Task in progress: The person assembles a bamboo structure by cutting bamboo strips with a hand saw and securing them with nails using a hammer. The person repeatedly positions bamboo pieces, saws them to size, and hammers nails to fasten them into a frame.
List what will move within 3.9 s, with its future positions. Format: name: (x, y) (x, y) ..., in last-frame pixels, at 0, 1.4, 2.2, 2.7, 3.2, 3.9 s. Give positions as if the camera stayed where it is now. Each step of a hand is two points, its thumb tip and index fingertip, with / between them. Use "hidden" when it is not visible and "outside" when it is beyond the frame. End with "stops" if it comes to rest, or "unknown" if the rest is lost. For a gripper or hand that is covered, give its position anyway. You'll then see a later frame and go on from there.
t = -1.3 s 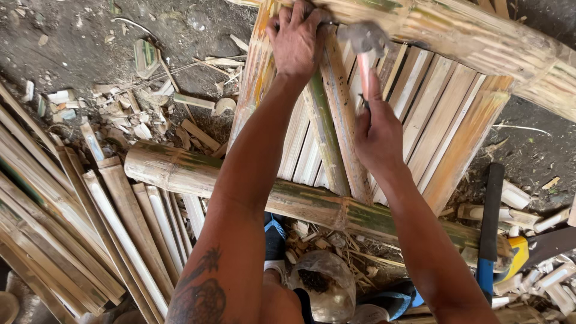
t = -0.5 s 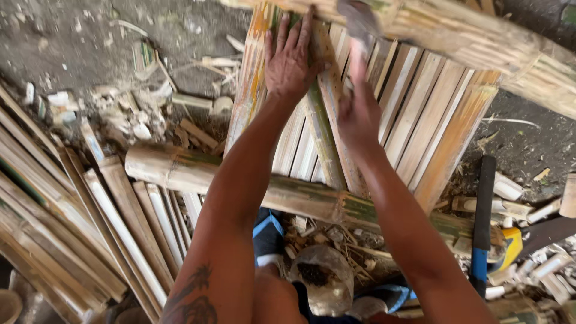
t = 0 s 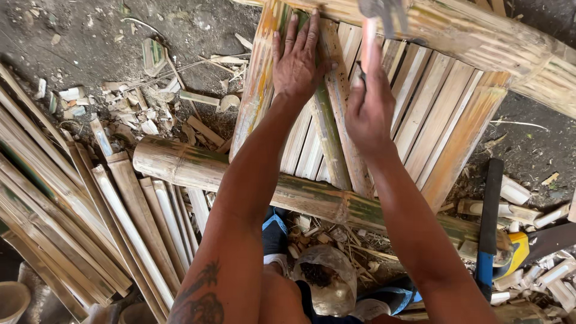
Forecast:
claw hammer: (370, 47) (276, 134) (270, 156) (277, 153) stops
pale flat bamboo strip: (199, 209) (199, 209) (194, 224) (185, 210) (271, 111) (352, 113)
left hand: (337, 65)/(312, 12) (174, 234)/(175, 224) (168, 282)/(165, 268) (157, 292)/(154, 262) (290, 164)/(311, 153) (394, 125)/(362, 96)
right hand: (360, 77)/(376, 47) (242, 226)/(235, 212) (213, 297)/(202, 283) (281, 312)/(273, 295) (350, 251)/(351, 228) (414, 226)/(418, 211)

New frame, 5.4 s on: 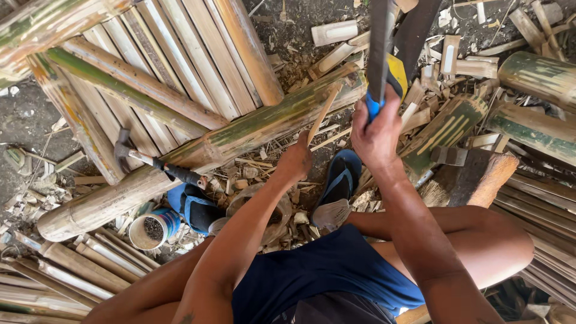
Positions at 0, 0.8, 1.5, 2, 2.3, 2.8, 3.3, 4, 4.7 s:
pale flat bamboo strip: (308, 140) (224, 110) (152, 89) (162, 90) (165, 91) stops
blue-handled machete: (378, 59) (286, 88) (222, 80) (235, 78) (235, 78) (232, 81) (234, 81) (296, 107) (286, 112)
left hand: (308, 153)/(305, 132) (216, 94)/(203, 86) (185, 115)/(188, 85) (196, 116)/(192, 87) (197, 116)/(192, 87) (196, 115)/(191, 88) (199, 118)/(194, 88) stops
right hand: (367, 108)/(379, 96) (287, 135)/(293, 132) (227, 120)/(230, 113) (232, 121)/(237, 115) (231, 121)/(237, 116) (229, 121)/(235, 116) (232, 118)/(237, 109) (296, 100)/(305, 93) (288, 104)/(291, 97)

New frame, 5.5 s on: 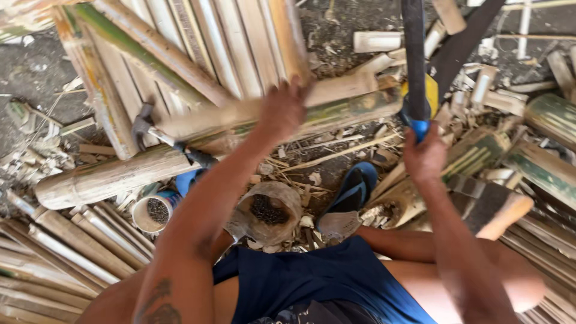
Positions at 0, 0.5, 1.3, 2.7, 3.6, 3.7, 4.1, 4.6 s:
pale flat bamboo strip: (270, 106) (361, 149) (360, 150) (364, 144) (352, 180) (356, 165) (244, 81) (164, 42)
blue-handled machete: (415, 72) (426, 67) (495, 61) (398, 44) (375, 85) (379, 89) (358, 52) (358, 52)
left hand: (309, 109)/(313, 79) (360, 151)/(356, 134) (359, 150)/(352, 135) (363, 145)/(353, 132) (368, 133)/(357, 116) (372, 128)/(358, 114) (230, 71)/(210, 57) (211, 79)/(208, 48)
right hand: (411, 127)/(426, 119) (414, 134)/(429, 119) (441, 130)/(449, 123) (408, 111)/(421, 99) (387, 122)/(401, 108) (385, 118)/(397, 106) (329, 103)/(333, 80) (250, 103)/(242, 78)

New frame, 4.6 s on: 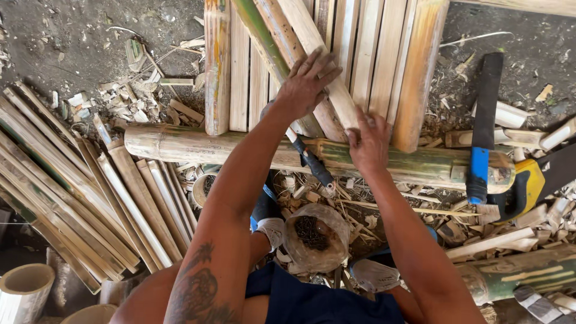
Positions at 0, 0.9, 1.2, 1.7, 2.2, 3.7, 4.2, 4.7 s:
claw hammer: (296, 141) (296, 141) (296, 141) (296, 141) (296, 141) (397, 196) (286, 198) (294, 189)
pale flat bamboo strip: (320, 56) (325, 68) (325, 68) (325, 69) (326, 69) (311, 79) stops
left hand: (327, 95)/(341, 67) (326, 94)/(334, 61) (325, 92)/(336, 56) (324, 92)/(334, 58) (323, 92)/(335, 59) (312, 241)/(312, 238) (211, 183)/(212, 182) (210, 206)/(209, 189)
right hand: (352, 133)/(358, 108) (346, 135)/(360, 113) (346, 136)/(359, 114) (346, 137)/(359, 115) (347, 138)/(360, 117) (397, 231)/(405, 227) (298, 231)/(302, 224) (302, 222)/(308, 219)

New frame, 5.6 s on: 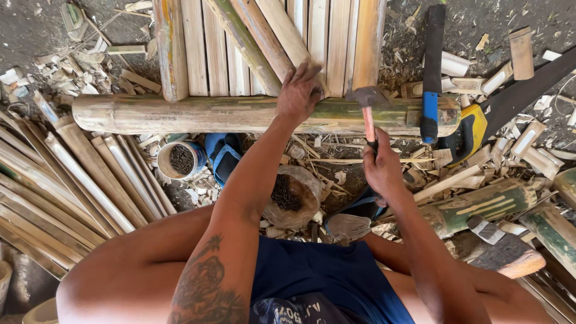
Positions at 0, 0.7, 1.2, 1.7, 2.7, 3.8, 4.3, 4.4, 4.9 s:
claw hammer: (370, 131) (351, 101) (356, 94) (343, 109) (285, 129) (339, 131) (346, 120) stops
left hand: (318, 98)/(319, 96) (321, 98)/(315, 96) (317, 89)/(324, 70) (308, 91)/(316, 62) (209, 125)/(207, 123) (281, 103)/(282, 103) (315, 94)/(314, 93) (315, 95)/(315, 89) (310, 87)/(317, 77)
right hand: (367, 148)/(373, 127) (349, 129)/(351, 86) (353, 122)/(360, 80) (346, 134)/(347, 95) (288, 149)/(280, 119) (336, 148)/(346, 121) (346, 135)/(349, 108) (341, 137)/(341, 109) (343, 133)/(346, 107)

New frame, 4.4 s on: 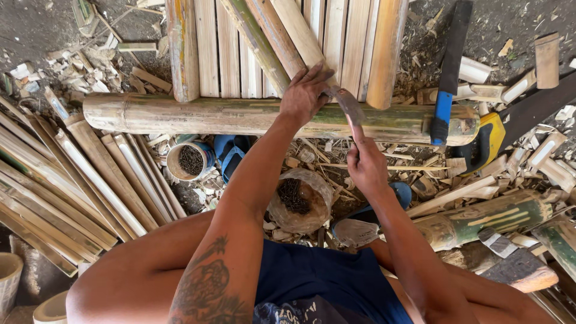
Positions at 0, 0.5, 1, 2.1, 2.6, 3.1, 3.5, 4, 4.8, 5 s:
claw hammer: (356, 131) (359, 127) (354, 125) (244, 161) (245, 162) (262, 169) (283, 116) outside outside outside
pale flat bamboo strip: (301, 34) (301, 34) (300, 38) (294, 19) (294, 19) (294, 19) (294, 19) (294, 19) (300, 28) (300, 29)
left hand: (328, 102)/(329, 96) (324, 94)/(332, 83) (320, 95)/(332, 70) (202, 165)/(204, 161) (200, 167)/(202, 162) (195, 160)/(192, 152) (134, 27)/(133, 22) outside outside outside
right hand: (355, 149)/(357, 121) (356, 145)/(362, 119) (353, 149)/(357, 119) (246, 172)/(237, 143) (252, 180)/(245, 150) (267, 184)/(259, 155) (284, 136)/(284, 103) outside outside outside

